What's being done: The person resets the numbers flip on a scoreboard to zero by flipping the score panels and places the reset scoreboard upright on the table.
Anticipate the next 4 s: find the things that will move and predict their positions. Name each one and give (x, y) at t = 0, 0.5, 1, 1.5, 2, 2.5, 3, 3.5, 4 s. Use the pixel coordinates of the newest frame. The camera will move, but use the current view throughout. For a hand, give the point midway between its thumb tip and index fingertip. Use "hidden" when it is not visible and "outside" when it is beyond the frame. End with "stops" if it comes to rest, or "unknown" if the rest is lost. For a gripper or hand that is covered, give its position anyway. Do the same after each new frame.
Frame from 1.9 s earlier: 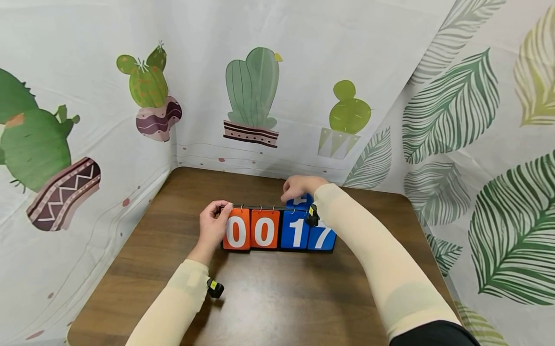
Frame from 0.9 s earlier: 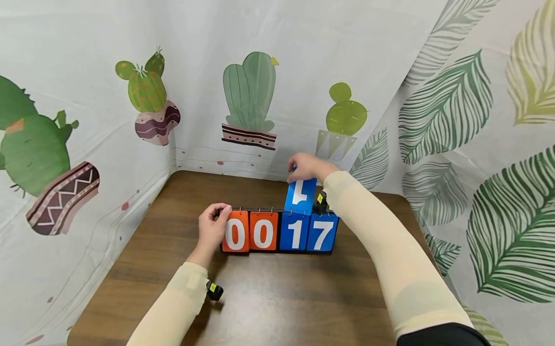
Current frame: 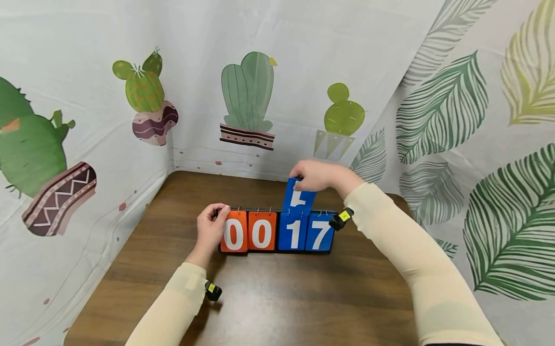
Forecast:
blue score card 0: (299, 196) (293, 210) (293, 224) (294, 232) stops
right hand: (290, 188) (287, 208) (282, 234) (279, 252) (278, 252) (277, 248) (276, 247) (291, 215) (311, 196)

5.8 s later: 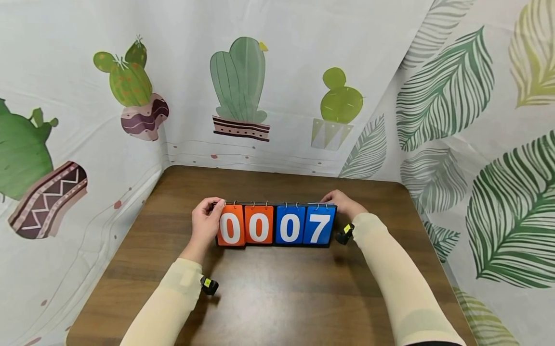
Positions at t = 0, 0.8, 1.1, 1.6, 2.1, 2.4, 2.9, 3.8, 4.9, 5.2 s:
blue score card 6: hidden (317, 201) (316, 202) (317, 203) (320, 206) (320, 205) (320, 197) (320, 181) (321, 222) (321, 227)
right hand: (314, 205) (320, 203) (320, 204) (320, 205) (318, 207) (318, 205) (322, 192) (318, 169) (318, 235) (313, 243)

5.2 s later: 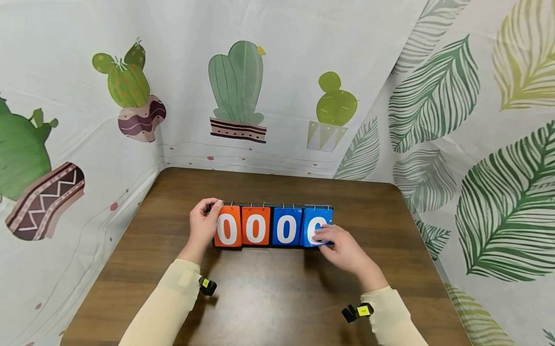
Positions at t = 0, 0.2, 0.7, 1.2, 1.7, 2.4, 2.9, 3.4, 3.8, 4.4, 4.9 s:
right hand: (310, 242) (308, 245) (306, 245) (304, 247) (304, 246) (330, 182) (310, 202) stops

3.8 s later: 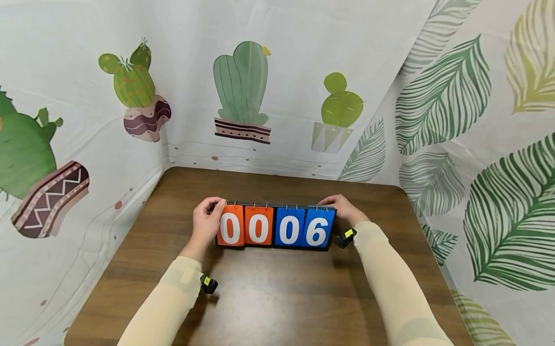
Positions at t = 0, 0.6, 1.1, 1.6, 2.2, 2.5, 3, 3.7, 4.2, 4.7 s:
blue score card 5: hidden hidden hidden (317, 206) (321, 193) (323, 187) (326, 186) (327, 210) (320, 224) (319, 232)
right hand: (313, 206) (317, 209) (314, 208) (315, 204) (323, 186) (329, 174) (332, 171) (324, 210) (308, 238) (304, 249)

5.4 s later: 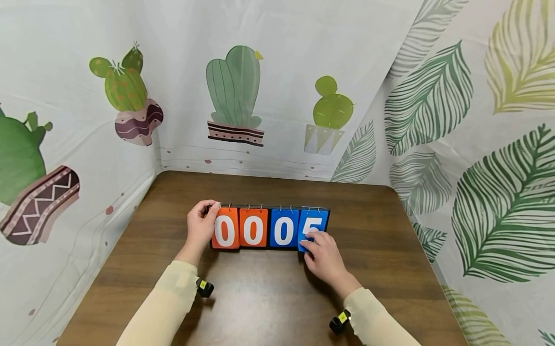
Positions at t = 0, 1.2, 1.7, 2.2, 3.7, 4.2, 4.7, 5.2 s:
right hand: (296, 247) (302, 233) (319, 187) (304, 205) (307, 209) (308, 206) (308, 205) (308, 200)

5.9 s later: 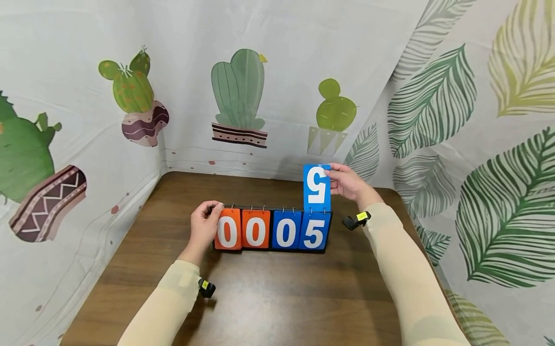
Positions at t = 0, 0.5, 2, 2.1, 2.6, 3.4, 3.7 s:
blue score card 4: (317, 187) (323, 199) (315, 231) stops
right hand: (316, 171) (318, 194) (302, 247) (302, 247) (302, 247) (329, 191) (314, 201)

